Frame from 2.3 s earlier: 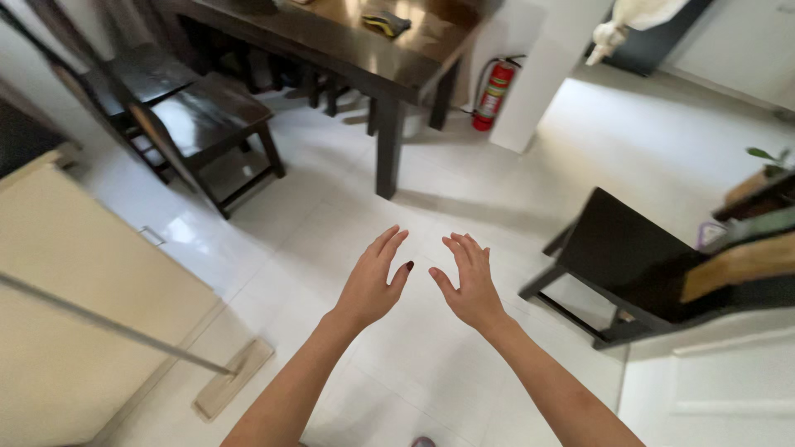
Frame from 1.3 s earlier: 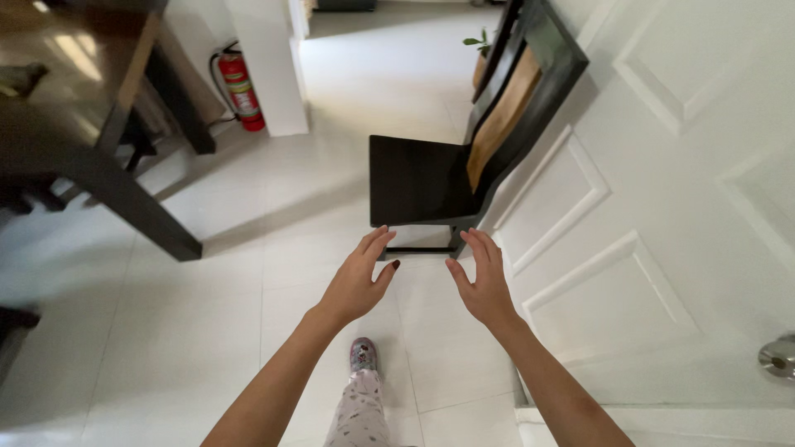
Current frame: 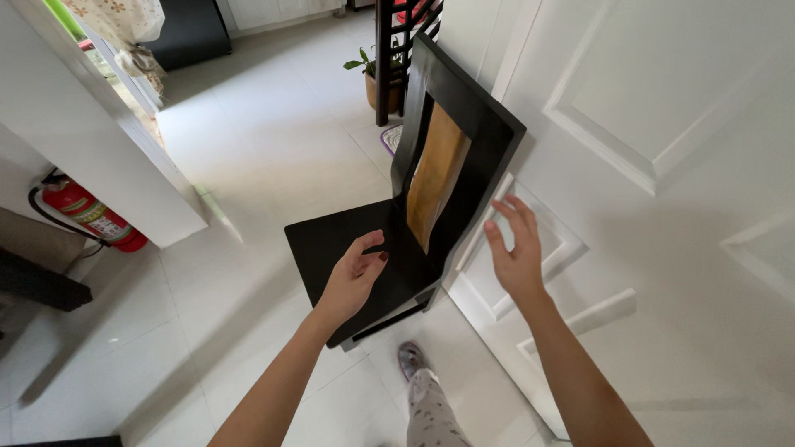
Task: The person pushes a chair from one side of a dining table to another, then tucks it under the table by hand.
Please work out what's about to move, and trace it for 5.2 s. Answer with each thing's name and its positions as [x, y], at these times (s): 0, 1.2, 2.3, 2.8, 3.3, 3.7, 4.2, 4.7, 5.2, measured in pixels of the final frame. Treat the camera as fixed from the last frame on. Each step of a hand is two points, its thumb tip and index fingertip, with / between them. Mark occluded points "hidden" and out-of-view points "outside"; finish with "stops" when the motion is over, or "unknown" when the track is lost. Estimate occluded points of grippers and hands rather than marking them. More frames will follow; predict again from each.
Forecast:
black wooden chair with tan back panel: [400, 230] [416, 242] [410, 245] [392, 257] [365, 259] [346, 266] [354, 272] [358, 270] [360, 267]
left hand: [384, 257]/[382, 233] [427, 122]/[422, 125] [433, 117]/[432, 128] [416, 129]/[419, 135] [374, 125]/[381, 129] [353, 132]/[365, 142] [354, 140]/[361, 143] [361, 135]/[365, 140] [364, 136]/[366, 150]
right hand: [488, 222]/[493, 203] [449, 117]/[451, 80] [444, 124]/[442, 78] [427, 132]/[427, 85] [389, 130]/[389, 83] [363, 138]/[370, 95] [343, 94]/[353, 66] [336, 83]/[345, 63] [333, 91]/[345, 62]

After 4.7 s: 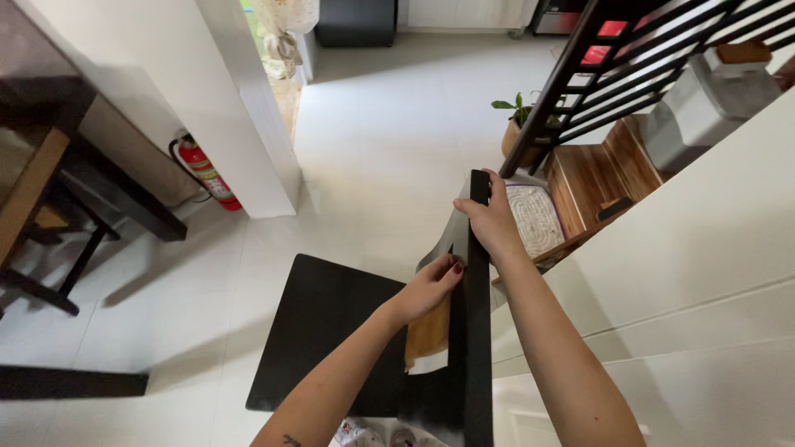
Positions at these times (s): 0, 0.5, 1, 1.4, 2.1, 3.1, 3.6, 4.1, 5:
black wooden chair with tan back panel: [404, 354] [394, 350] [389, 333] [359, 316] [311, 293] [326, 281] [327, 283] [308, 283] [211, 270]
left hand: [461, 269]/[465, 266] [464, 278]/[461, 280] [449, 270]/[450, 266] [415, 251]/[422, 247] [357, 215]/[371, 219] [360, 193]/[381, 214] [374, 207]/[387, 234] [368, 225]/[385, 235] [266, 195]/[286, 213]
right hand: [458, 201]/[481, 170] [449, 212]/[482, 173] [438, 211]/[464, 161] [407, 194]/[432, 143] [349, 163]/[380, 117] [350, 150]/[377, 121] [359, 162]/[382, 127] [350, 167]/[373, 128] [243, 142]/[273, 101]

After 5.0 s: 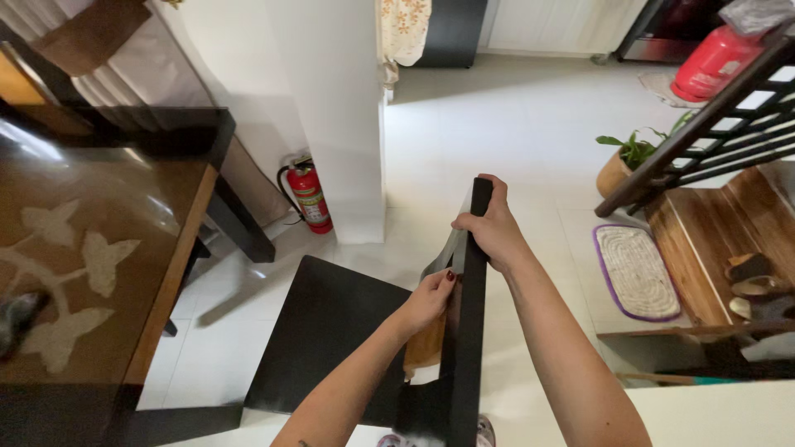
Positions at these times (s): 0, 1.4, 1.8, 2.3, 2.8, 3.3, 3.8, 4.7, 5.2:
black wooden chair with tan back panel: [407, 354] [409, 326] [403, 325] [390, 334] [370, 330] [324, 317] [279, 292] [278, 277] [287, 268]
left hand: [456, 271]/[466, 286] [425, 248]/[447, 260] [433, 245]/[451, 263] [442, 237]/[465, 269] [429, 243]/[434, 286] [376, 222]/[376, 258] [316, 195]/[341, 216] [314, 188]/[336, 202] [315, 188]/[338, 201]
right hand: [458, 222]/[483, 176] [434, 201]/[461, 170] [437, 201]/[464, 170] [440, 208]/[464, 169] [426, 220]/[448, 174] [369, 194]/[394, 154] [307, 168]/[333, 129] [303, 152]/[327, 117] [306, 150]/[330, 118]

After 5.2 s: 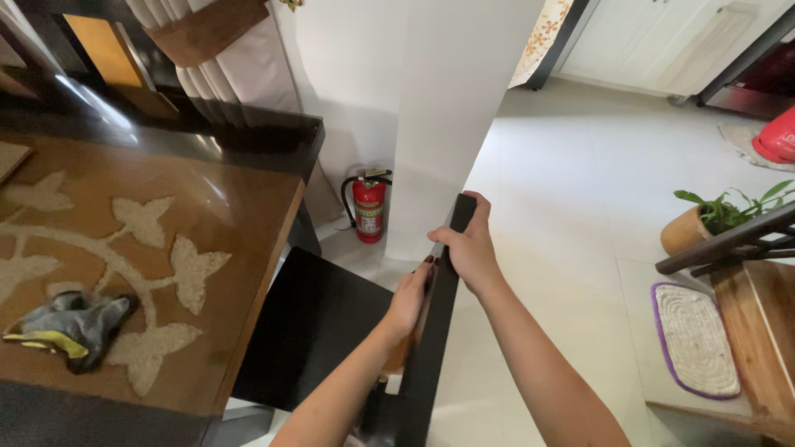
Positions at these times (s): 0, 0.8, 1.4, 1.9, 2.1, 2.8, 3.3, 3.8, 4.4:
black wooden chair with tan back panel: [391, 360] [396, 372] [365, 348] [339, 319] [326, 314] [308, 304] [305, 303] [295, 311] [274, 303]
left hand: [425, 261]/[446, 278] [416, 275]/[423, 312] [369, 240]/[381, 271] [320, 216]/[339, 235] [297, 211]/[315, 230] [274, 206]/[292, 225] [272, 212]/[290, 232] [244, 253]/[265, 251] [149, 365]/[182, 352]
right hand: [435, 231]/[463, 194] [422, 248]/[464, 198] [364, 211]/[406, 162] [315, 183]/[351, 136] [284, 175]/[322, 127] [257, 169]/[298, 123] [247, 163]/[280, 129] [259, 161]/[264, 170] [260, 162]/[257, 173]

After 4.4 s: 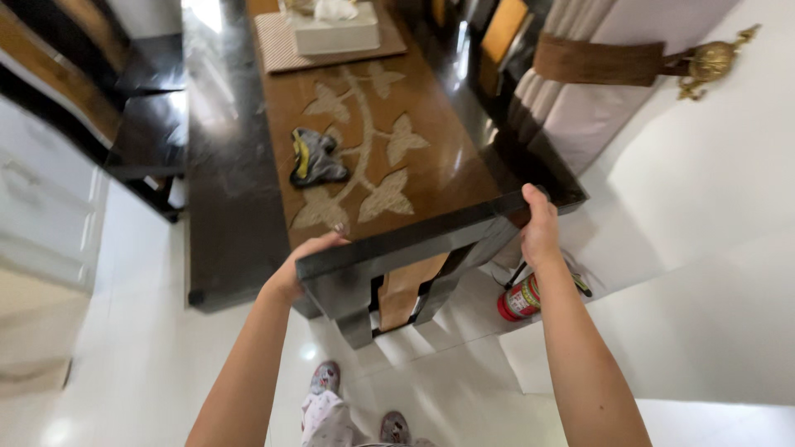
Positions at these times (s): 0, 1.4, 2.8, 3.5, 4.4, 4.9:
black wooden chair with tan back panel: [410, 273] [405, 270] [401, 293] [401, 293] hidden hidden
left hand: [333, 232]/[350, 245] [289, 239]/[305, 261] [103, 300]/[60, 258] outside outside outside
right hand: [530, 189]/[518, 192] [538, 201]/[512, 195] [111, 294]/[75, 245] outside outside outside

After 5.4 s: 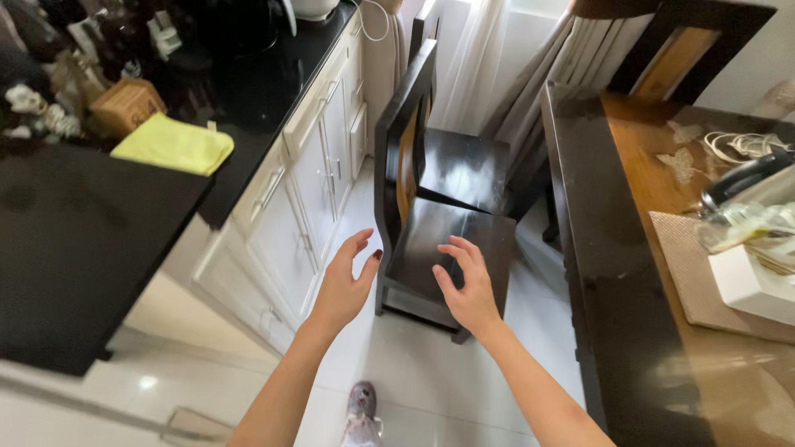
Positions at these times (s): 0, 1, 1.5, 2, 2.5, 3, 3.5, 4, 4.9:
black wooden chair with tan back panel: [422, 236] [425, 251] [427, 260] [432, 274] [443, 287] [448, 286] [458, 294] [470, 291] [482, 293]
left hand: [378, 256]/[370, 232] [327, 209]/[328, 193] [328, 211]/[328, 194] [371, 214]/[370, 192] [420, 208]/[402, 180] [465, 214]/[407, 195] [491, 243]/[424, 195] [507, 256]/[446, 198] [512, 258]/[470, 198]
right hand: [436, 269]/[441, 250] [406, 155]/[405, 149] [415, 155]/[394, 171] [417, 180]/[394, 195] [435, 211]/[414, 216] [458, 234]/[443, 250] [468, 257]/[456, 273] [482, 265]/[474, 277] [502, 259]/[486, 270]

